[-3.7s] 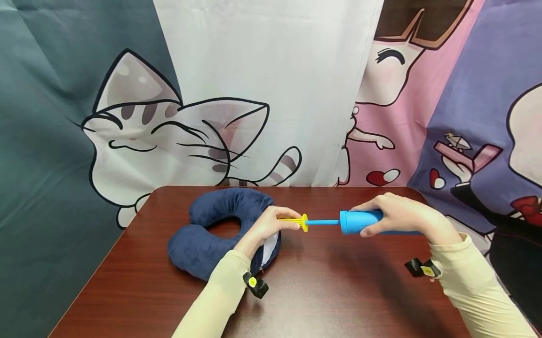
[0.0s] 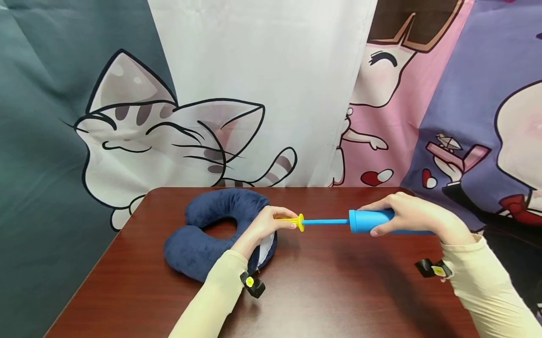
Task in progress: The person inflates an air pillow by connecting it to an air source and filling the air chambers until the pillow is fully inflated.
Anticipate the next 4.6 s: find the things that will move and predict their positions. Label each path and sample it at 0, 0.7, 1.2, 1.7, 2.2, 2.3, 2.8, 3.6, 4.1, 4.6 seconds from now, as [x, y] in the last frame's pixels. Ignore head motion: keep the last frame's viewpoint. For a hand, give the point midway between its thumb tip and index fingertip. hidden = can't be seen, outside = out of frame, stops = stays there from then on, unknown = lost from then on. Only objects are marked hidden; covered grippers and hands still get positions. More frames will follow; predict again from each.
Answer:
blue hand pump with yellow nozzle: [364, 222] [342, 220] [327, 220] [320, 220] [333, 220] [336, 221] [357, 221] [372, 221] [354, 220] [335, 220]
right hand: [366, 224] [339, 224] [323, 223] [318, 223] [330, 223] [335, 223] [359, 224] [376, 223] [353, 222] [332, 222]

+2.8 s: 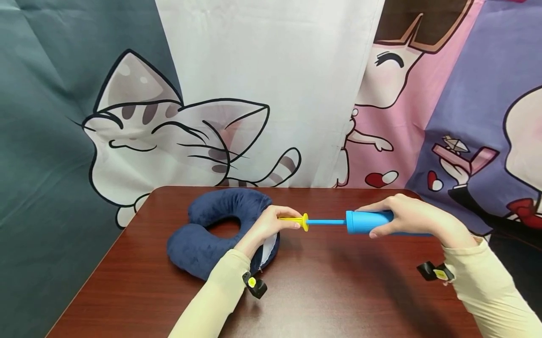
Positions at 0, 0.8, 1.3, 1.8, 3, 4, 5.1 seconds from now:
blue hand pump with yellow nozzle: [362, 223] [376, 223] [358, 221] [339, 221] [321, 221] [362, 219] [357, 218]
right hand: [363, 226] [380, 225] [357, 223] [336, 223] [313, 223] [361, 224] [353, 222]

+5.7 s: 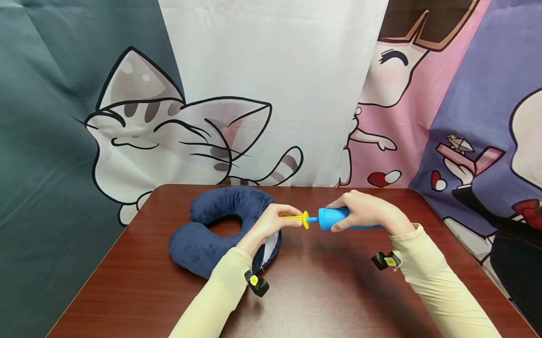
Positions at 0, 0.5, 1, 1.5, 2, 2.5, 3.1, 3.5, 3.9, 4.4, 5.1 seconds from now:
blue hand pump with yellow nozzle: [336, 219] [323, 221] [323, 223] [324, 224] [325, 225] [323, 226] [325, 227] [325, 226] [327, 225] [328, 224] [337, 227]
left hand: [302, 220] [303, 220] [299, 217] [278, 220] [262, 218] [266, 221] stops
right hand: [329, 223] [313, 222] [311, 226] [311, 226] [312, 228] [313, 228] [315, 230] [315, 230] [317, 230] [317, 229] [326, 227]

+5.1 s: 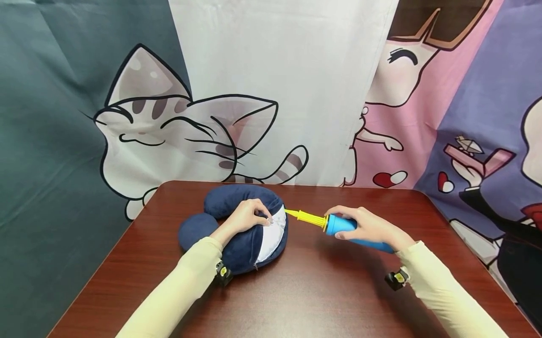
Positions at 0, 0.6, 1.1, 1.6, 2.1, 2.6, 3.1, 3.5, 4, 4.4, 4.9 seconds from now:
blue hand pump with yellow nozzle: [343, 227] [354, 221] [364, 221] [366, 226] [366, 227] [362, 233] stops
right hand: [331, 227] [343, 215] [356, 214] [359, 219] [355, 207] [303, 204] [281, 219] [279, 222] stops

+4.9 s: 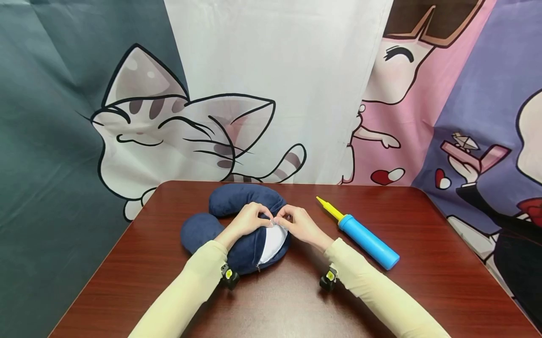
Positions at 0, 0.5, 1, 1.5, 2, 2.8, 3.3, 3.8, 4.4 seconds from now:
left hand: [272, 224] [273, 222] [272, 218] [266, 216] [259, 219] [245, 234] [247, 240] [251, 243] [258, 238]
right hand: [274, 221] [275, 219] [275, 214] [273, 216] [273, 214] [290, 223] [292, 233] [288, 230] [288, 221]

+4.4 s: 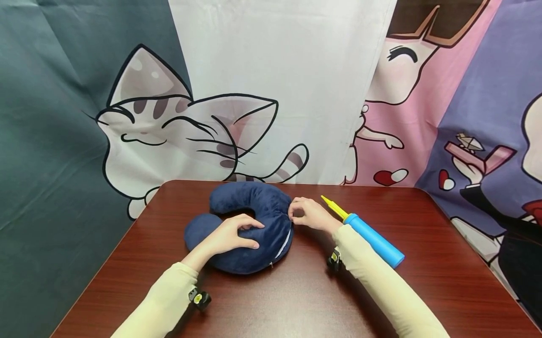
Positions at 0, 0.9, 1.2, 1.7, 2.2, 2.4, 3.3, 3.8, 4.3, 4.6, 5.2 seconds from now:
left hand: [261, 237] [251, 249] [254, 249] [262, 246] [263, 246] [263, 247] [262, 249] [262, 249] [262, 250] [261, 250] [251, 255]
right hand: [290, 221] [285, 240] [280, 260] [279, 264] [280, 263] [282, 264] [293, 249] [295, 239] [297, 228] [299, 230] [298, 243]

